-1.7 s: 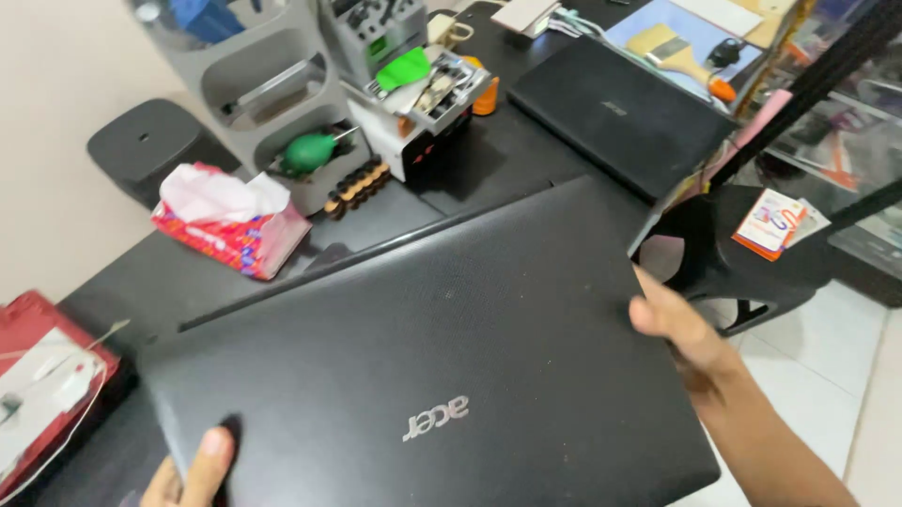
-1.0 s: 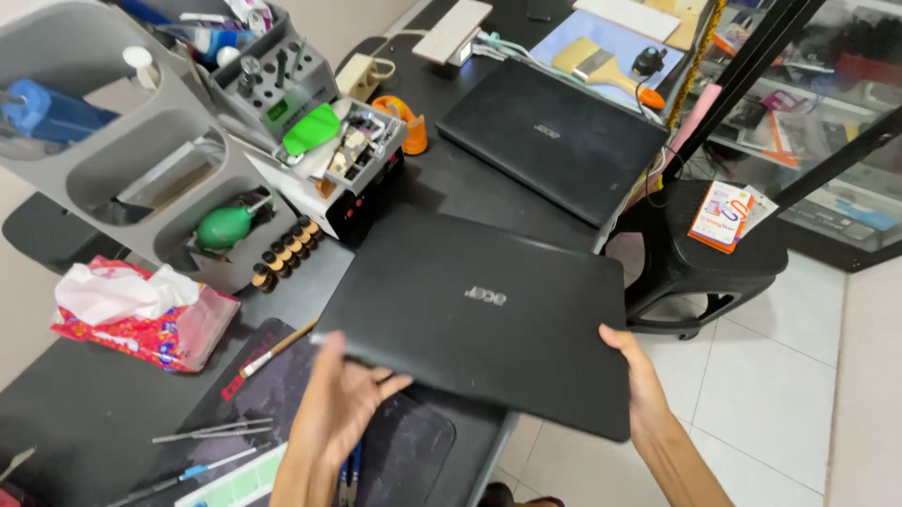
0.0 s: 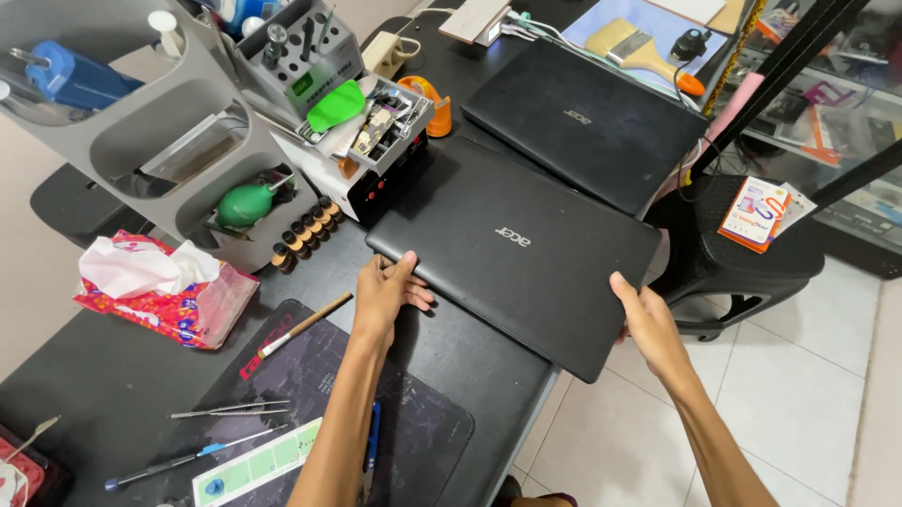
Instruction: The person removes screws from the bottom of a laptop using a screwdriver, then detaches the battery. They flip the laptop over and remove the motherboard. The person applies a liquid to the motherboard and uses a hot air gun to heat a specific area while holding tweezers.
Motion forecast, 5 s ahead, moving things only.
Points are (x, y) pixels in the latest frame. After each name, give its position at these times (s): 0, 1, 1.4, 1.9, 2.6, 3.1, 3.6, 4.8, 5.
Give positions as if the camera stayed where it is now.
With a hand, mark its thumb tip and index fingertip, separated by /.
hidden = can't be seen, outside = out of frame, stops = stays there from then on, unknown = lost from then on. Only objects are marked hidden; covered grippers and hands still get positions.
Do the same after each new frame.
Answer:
black Acer laptop: (513, 253) (505, 249) (497, 253) (509, 251) (511, 246) (504, 232) stops
green and white card with thin screwdriver: (257, 463) (257, 463) (257, 463) (257, 463) (257, 463) (257, 463) outside (292, 450) (315, 409)
left hand: (410, 251)/(407, 266) (416, 262)/(408, 270) (412, 267)/(406, 283) (423, 267)/(412, 282) (430, 272)/(416, 288) (421, 372)/(411, 356) outside outside outside
right hand: (616, 277)/(603, 298) (618, 275)/(613, 322) (606, 270)/(606, 318) (609, 267)/(620, 321) (609, 267)/(628, 323) (446, 379)/(464, 360) outside (296, 447)/(292, 427) (317, 407)/(313, 388)

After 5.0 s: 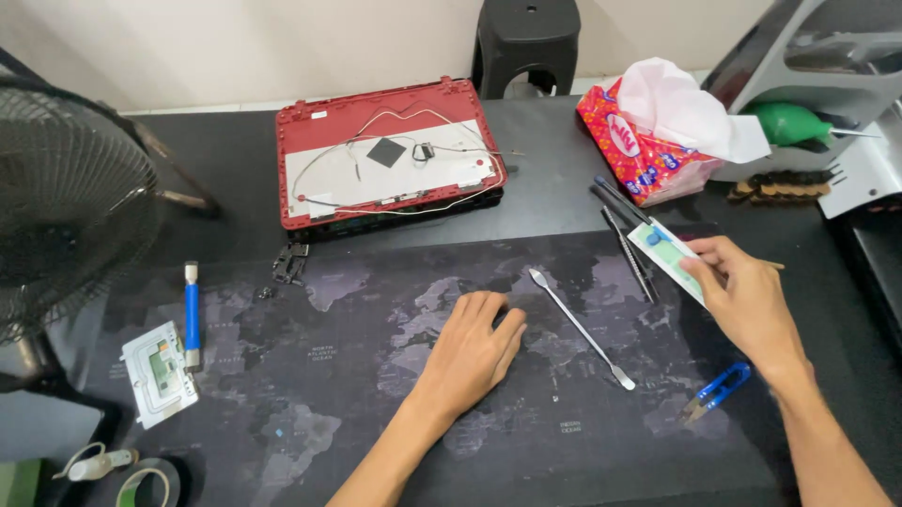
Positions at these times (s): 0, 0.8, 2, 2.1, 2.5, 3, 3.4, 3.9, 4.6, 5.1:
green and white card with thin screwdriver: (676, 263) (650, 283) stops
red laptop lid with wires: (386, 152) (375, 145) (419, 309) (426, 349) (416, 386) (417, 389) (411, 379) (410, 379) (405, 409) (405, 409)
green laptop motherboard: hidden hidden (343, 201) (343, 201) (343, 201) (343, 201) (331, 205) (321, 194) (325, 375) (361, 395)
left hand: (522, 331)/(518, 317) (285, 192)/(276, 194) (315, 333)/(321, 357) (318, 375)/(322, 400) (313, 401)/(289, 444) (311, 410)/(283, 447) (310, 400)/(287, 432) (310, 400)/(282, 438) (241, 397)/(276, 406) (261, 440)/(295, 413)
right hand: (686, 263)/(688, 247) (494, 153)/(484, 161) (554, 322)/(539, 309) (559, 355)/(547, 341) (534, 405)/(577, 398) (453, 245)/(436, 251) (399, 192)/(413, 212) (383, 181)/(392, 179) (442, 344)/(441, 338) (586, 368)/(566, 336)

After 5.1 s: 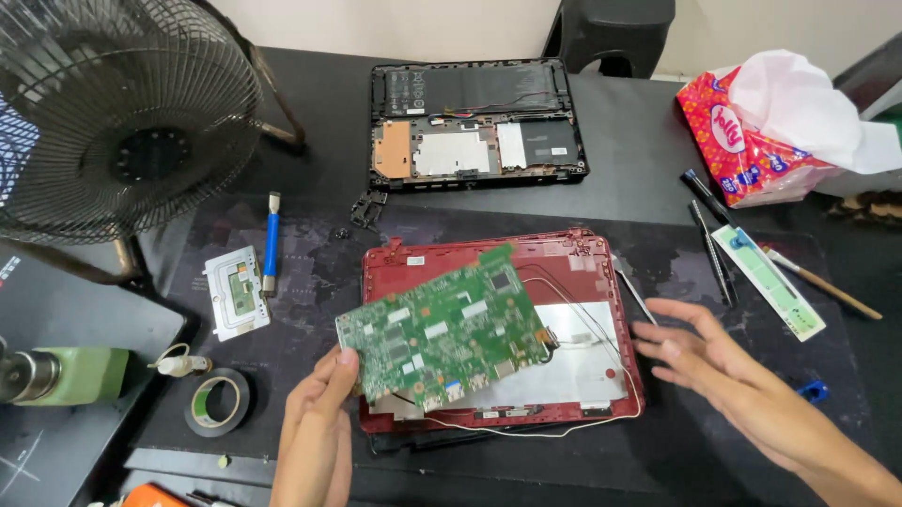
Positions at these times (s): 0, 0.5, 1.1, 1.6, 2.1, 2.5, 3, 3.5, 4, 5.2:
red laptop lid with wires: (500, 334) (499, 346) (475, 178) (481, 97) (483, 121) (459, 128) stops
green laptop motherboard: (443, 331) (426, 326) (408, 148) (413, 67) (425, 95) (397, 194) (279, 441) (329, 408) (333, 409) outside
black metal desk fan: (120, 113) (120, 113) (120, 113) (120, 113) (120, 113) (120, 113) (120, 113) outside outside outside
left hand: (348, 355)/(375, 338) (338, 353)/(371, 343) (318, 168)/(349, 179) (344, 67)/(365, 76) (368, 89)/(380, 114) (316, 213)/(337, 246) outside (226, 481)/(254, 454) (240, 488)/(262, 464) outside
right hand: (672, 340)/(647, 309) (640, 351)/(621, 311) (617, 195)/(599, 158) (598, 99)/(581, 75) (586, 118)/(576, 101) (534, 195)/(554, 112) (257, 342)/(199, 259) (118, 158)/outside (124, 89)/outside outside

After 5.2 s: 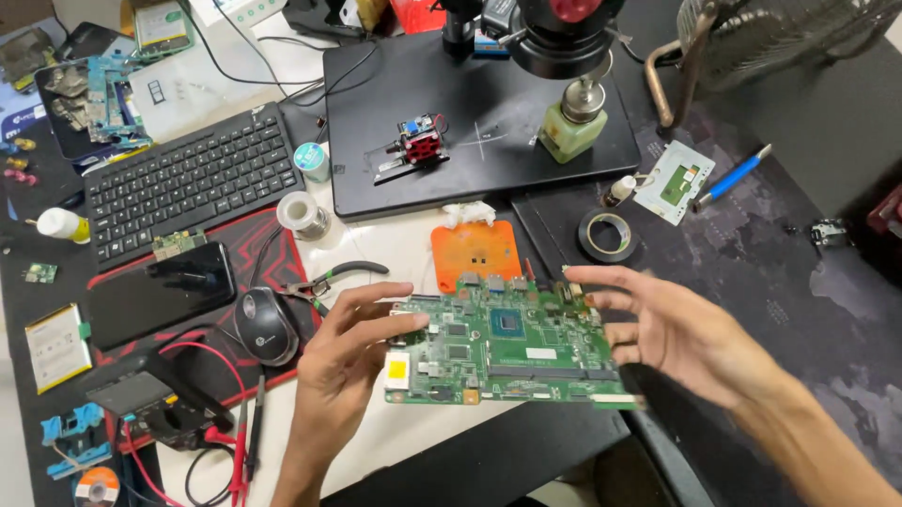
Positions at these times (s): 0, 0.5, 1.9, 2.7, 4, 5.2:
green laptop motherboard: (505, 346) (483, 364) (474, 350) (474, 350) (473, 357) (486, 358)
small flux bottle with white nozzle: (620, 190) (620, 190) (569, 377) (585, 394) (596, 291) (601, 305)
left hand: (390, 350)/(414, 322) (438, 425)/(409, 326) (513, 388)/(501, 360) (509, 383)/(493, 366) (508, 375)/(465, 301) (502, 419)/(467, 303)
right hand: (647, 272)/(568, 276) (560, 344)/(547, 306) (569, 380)/(583, 350) (582, 394)/(594, 364) (548, 328)/(566, 308) (604, 317)/(605, 297)

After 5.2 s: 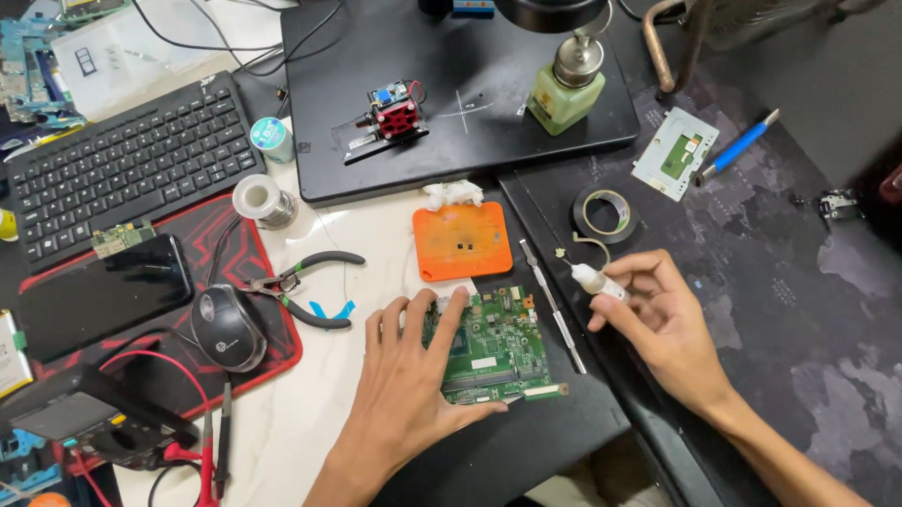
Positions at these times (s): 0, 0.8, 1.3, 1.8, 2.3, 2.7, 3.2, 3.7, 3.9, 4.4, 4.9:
small flux bottle with white nozzle: (600, 284) (580, 311) (574, 316) (569, 317) (569, 316) (568, 316) (568, 319) (568, 321) (566, 323) (596, 306) (639, 268)
right hand: (606, 300)/(607, 278) (577, 319)/(580, 297) (571, 322)/(574, 298) (565, 325)/(571, 302) (566, 323)/(570, 302) (565, 324)/(570, 304) (566, 326)/(569, 305) (565, 327)/(569, 309) (563, 330)/(567, 312) (585, 318)/(595, 296) (621, 284)/(641, 255)

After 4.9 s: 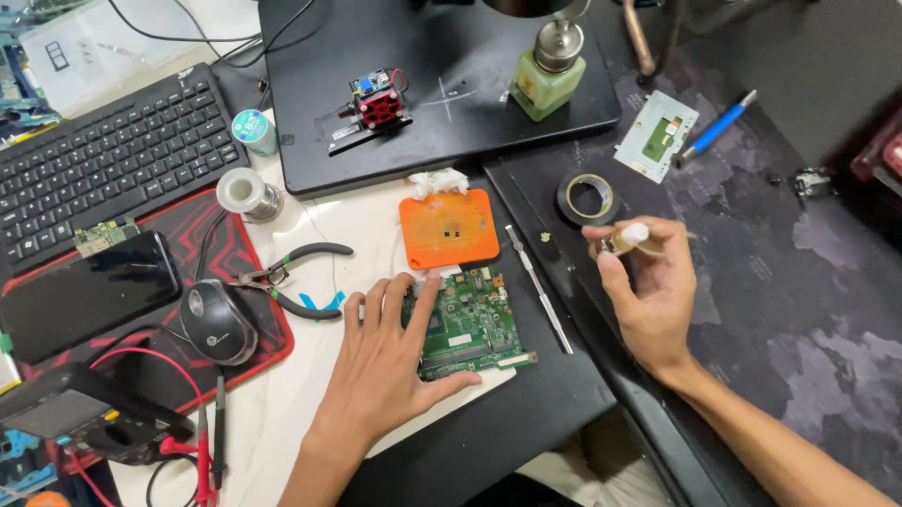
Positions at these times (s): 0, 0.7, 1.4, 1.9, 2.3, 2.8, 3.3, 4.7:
green laptop motherboard: (451, 327) (442, 312) (398, 331) stops
small flux bottle with white nozzle: (620, 241) (645, 222) (637, 218) stops
black hot air gun with orange collar: hidden hidden hidden outside outside outside outside (31, 304)
left hand: (481, 383)/(432, 276) (463, 385)/(406, 280) (422, 345)/(370, 251) outside outside outside outside (157, 310)/(164, 250)
right hand: (601, 255)/(620, 226) (626, 239)/(682, 194) (485, 249)/(489, 241) (472, 228)/(480, 225) (476, 224)/(480, 221) (475, 219)/(482, 217) (480, 209)/(484, 208) (594, 268)/(594, 261)

